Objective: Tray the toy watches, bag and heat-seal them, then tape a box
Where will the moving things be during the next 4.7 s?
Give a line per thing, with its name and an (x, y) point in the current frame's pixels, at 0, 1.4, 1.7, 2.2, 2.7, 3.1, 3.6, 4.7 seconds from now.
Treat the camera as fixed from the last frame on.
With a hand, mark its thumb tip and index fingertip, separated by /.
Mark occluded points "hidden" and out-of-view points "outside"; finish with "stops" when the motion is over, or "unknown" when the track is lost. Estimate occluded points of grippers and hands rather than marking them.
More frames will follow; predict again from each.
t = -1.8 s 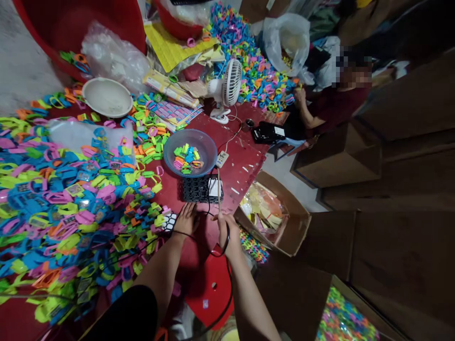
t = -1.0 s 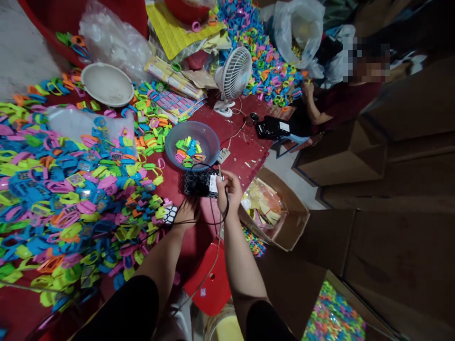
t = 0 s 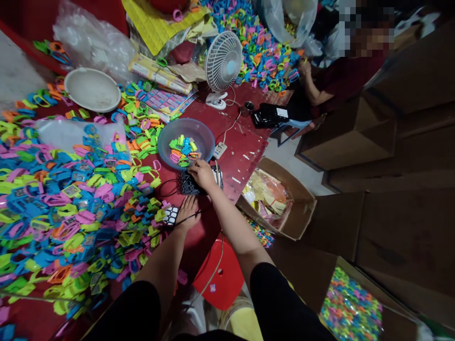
black power cord with plug: (203, 189) (237, 153) (233, 153) (244, 169) (237, 167) (239, 167) (237, 168) (239, 164)
right hand: (188, 172)/(186, 171) (232, 130)/(229, 141) (218, 142)/(220, 150) (235, 144)/(240, 151) (236, 139)/(226, 148) (222, 149)/(227, 150) (224, 153)/(228, 152) (226, 154)/(227, 153)

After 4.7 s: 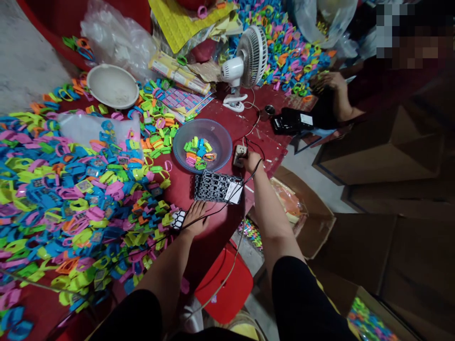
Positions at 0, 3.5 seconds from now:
black power cord with plug: (252, 170) (206, 237)
white power strip: (240, 154) (200, 315)
right hand: (240, 159)/(241, 158) outside

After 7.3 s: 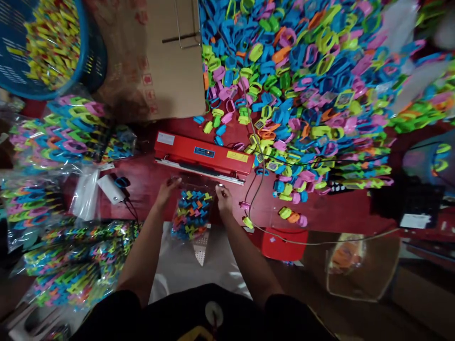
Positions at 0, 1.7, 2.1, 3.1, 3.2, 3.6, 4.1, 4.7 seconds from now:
clear bag of toy watches: (192, 213) (196, 200) (196, 198) (195, 200) (195, 200) (195, 200) (195, 200) (189, 195)
left hand: (179, 176)/(178, 180) (173, 164)/(169, 167) (181, 160)/(176, 161) (175, 158)/(176, 160) (176, 158)/(178, 160) (176, 158)/(177, 160) (220, 135)/(217, 139) (181, 123)/(175, 119)

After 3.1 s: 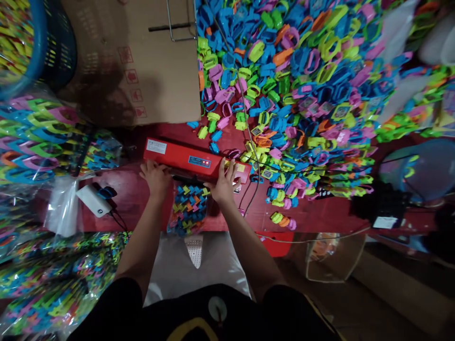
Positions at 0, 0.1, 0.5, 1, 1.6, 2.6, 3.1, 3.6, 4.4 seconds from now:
red heat sealer: (196, 163) (196, 163) (197, 162) (195, 163) (203, 165) (195, 168) (202, 177) (195, 177) (195, 177)
clear bag of toy watches: (188, 207) (188, 207) (188, 207) (188, 207) (182, 204) (264, 190) (257, 130) (248, 62) (248, 62)
clear bag of toy watches: (46, 131) (46, 131) (46, 131) (46, 131) (46, 131) (46, 131) (46, 131) (66, 150) (121, 331)
left hand: (168, 167)/(168, 169) (169, 167)/(170, 168) (169, 168)/(170, 168) (219, 150)/(215, 151) (173, 130)/(166, 124) (167, 151)/(161, 153) (169, 161)/(168, 156) (0, 223)/(30, 223) outside
right hand: (207, 182)/(223, 157) (207, 182)/(223, 157) (206, 182)/(223, 156) (208, 180)/(223, 156) (181, 215)/(181, 207) (315, 198)/(307, 204) unknown

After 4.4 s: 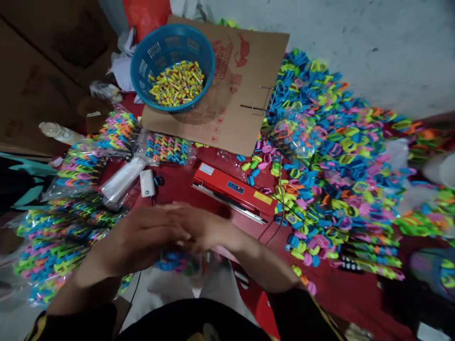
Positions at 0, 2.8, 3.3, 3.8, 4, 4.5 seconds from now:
clear bag of toy watches: (181, 258) (222, 224) stops
left hand: (179, 238)/(196, 242) (210, 189)/(206, 188) (213, 185)/(207, 186) (215, 185)/(214, 190) stops

